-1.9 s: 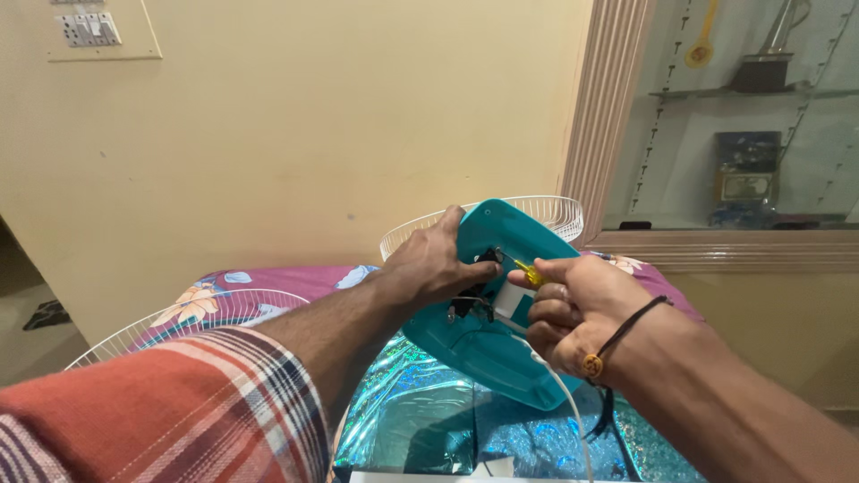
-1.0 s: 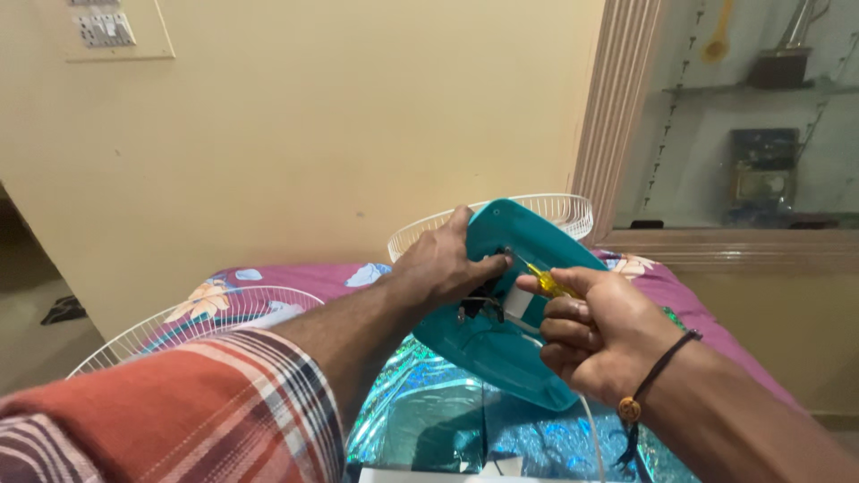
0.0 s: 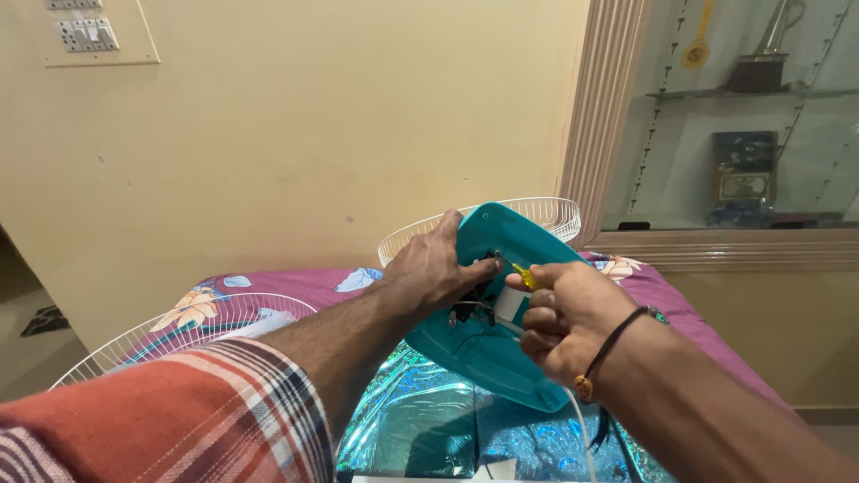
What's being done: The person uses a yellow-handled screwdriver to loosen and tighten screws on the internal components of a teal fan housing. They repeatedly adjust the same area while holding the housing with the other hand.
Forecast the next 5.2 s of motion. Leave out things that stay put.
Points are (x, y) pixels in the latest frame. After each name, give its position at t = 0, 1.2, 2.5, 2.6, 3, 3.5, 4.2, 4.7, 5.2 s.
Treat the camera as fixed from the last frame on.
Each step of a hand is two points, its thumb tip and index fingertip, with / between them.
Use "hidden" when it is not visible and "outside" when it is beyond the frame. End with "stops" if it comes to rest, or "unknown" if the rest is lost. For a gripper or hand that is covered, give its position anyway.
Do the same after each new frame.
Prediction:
yellow-handled screwdriver: (528, 278) (544, 282) (529, 266) (529, 264) (533, 270) (539, 283) (541, 283) (542, 283) (525, 260)
left hand: (498, 266)/(457, 233) (497, 311)/(458, 231) (497, 296)/(458, 233) (496, 291)/(457, 233) (493, 289)/(456, 233) (498, 283)/(456, 231) stops
right hand: (538, 267)/(515, 279) (562, 275)/(526, 289) (528, 263)/(531, 270) (532, 272)/(531, 269) (530, 281)/(531, 275) (554, 271)/(520, 284) (554, 274)/(522, 286) (552, 274)/(521, 285) (534, 260)/(531, 269)

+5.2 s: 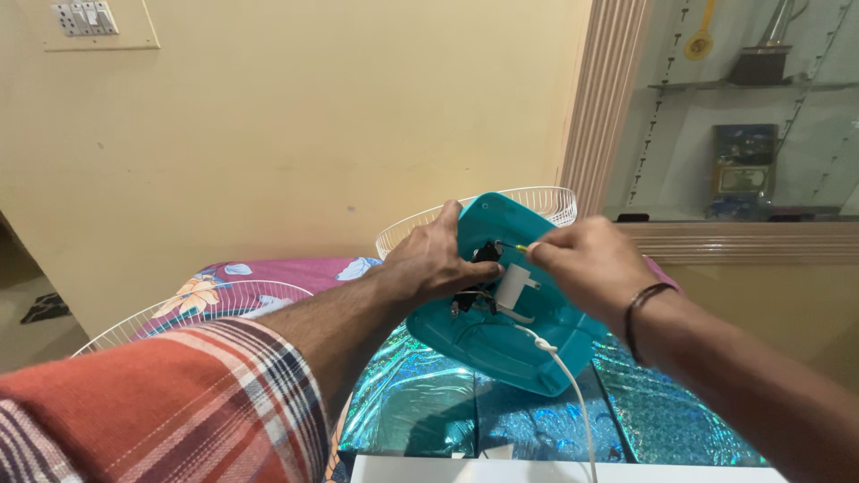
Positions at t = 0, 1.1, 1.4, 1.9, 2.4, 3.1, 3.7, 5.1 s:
yellow-handled screwdriver: (525, 250) (544, 274) (544, 271) (542, 275) (538, 276) (540, 273) (516, 253) (507, 251)
left hand: (499, 271)/(457, 219) (502, 288)/(462, 221) (501, 288)/(460, 221) (499, 287)/(458, 223) (500, 287)/(460, 226) (498, 288)/(457, 225) (502, 274)/(456, 224) (496, 277)/(456, 224)
right hand: (534, 250)/(531, 258) (554, 262)/(526, 279) (552, 261)/(528, 277) (554, 265)/(525, 278) (547, 267)/(521, 279) (549, 262)/(525, 277) (534, 271)/(543, 273) (537, 272)/(532, 259)

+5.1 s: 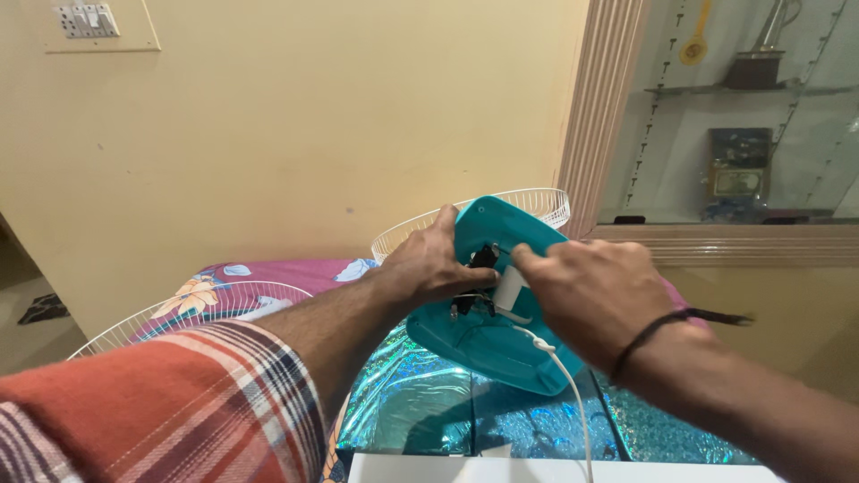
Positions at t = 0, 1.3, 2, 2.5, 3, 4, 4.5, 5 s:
yellow-handled screwdriver: (507, 254) (540, 278) (550, 283) (557, 286) (534, 295) (513, 281) (517, 275) (516, 270)
left hand: (496, 279)/(456, 226) (502, 277)/(460, 232) (501, 279)/(458, 233) (494, 256)/(454, 211) (484, 256)/(492, 195) (477, 262)/(484, 203) (474, 264)/(486, 204) (487, 257)/(488, 203)
right hand: (537, 274)/(531, 261) (548, 266)/(525, 282) (536, 282)/(540, 287) (559, 277)/(539, 289) (535, 295)/(517, 306) (518, 280)/(501, 299) (517, 282)/(524, 288) (527, 273)/(521, 291)

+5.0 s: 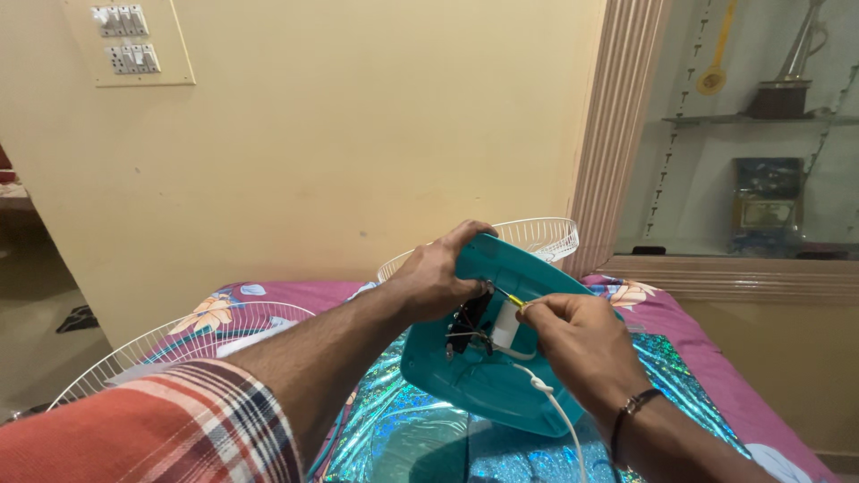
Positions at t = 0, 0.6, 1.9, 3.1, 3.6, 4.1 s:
yellow-handled screwdriver: (518, 303) (509, 299) (521, 320) hidden (535, 323) (518, 320)
left hand: (489, 289)/(492, 234) (472, 293)/(491, 232) (475, 291)/(489, 234) (466, 295)/(489, 234) (467, 298)/(489, 234) (474, 294)/(488, 236)
right hand: (529, 308)/(524, 325) (518, 311)/(528, 321) (531, 311)/(505, 329) (524, 315)/(523, 317) (536, 316)/(528, 334) (528, 309)/(505, 331)

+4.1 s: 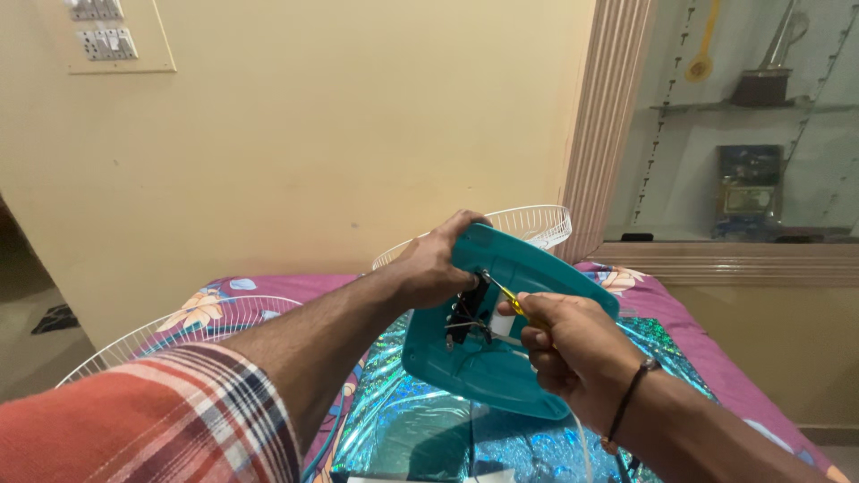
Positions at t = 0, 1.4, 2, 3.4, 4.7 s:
yellow-handled screwdriver: (517, 305) (526, 303) (527, 302) (530, 304) (653, 304)
left hand: (472, 281)/(485, 223) (474, 278)/(488, 221) (473, 278)/(489, 220) (477, 279)/(490, 220) (475, 273)/(452, 226)
right hand: (527, 294)/(505, 316) (536, 294)/(510, 314) (534, 294)/(512, 311) (536, 296)/(515, 314) (644, 300)/(647, 294)

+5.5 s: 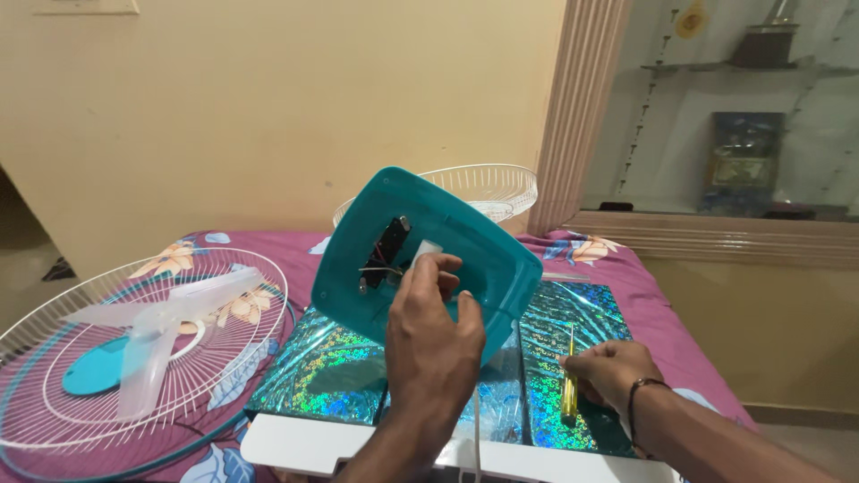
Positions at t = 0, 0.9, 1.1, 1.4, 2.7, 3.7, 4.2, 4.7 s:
teal fan housing: (425, 266) (425, 266) (431, 273) (424, 276) (431, 260) (451, 293) stops
small metal screw: hidden hidden hidden hidden (543, 320) outside outside outside
left hand: (466, 296)/(455, 271) (385, 213)/(345, 142) (416, 236)/(396, 179) (403, 238)/(394, 196) (403, 219)/(372, 161) outside outside outside
right hand: (559, 360)/(577, 373) (447, 228)/(443, 258) (442, 217)/(445, 244) (432, 208)/(433, 251) (543, 326)/(548, 321) outside outside outside

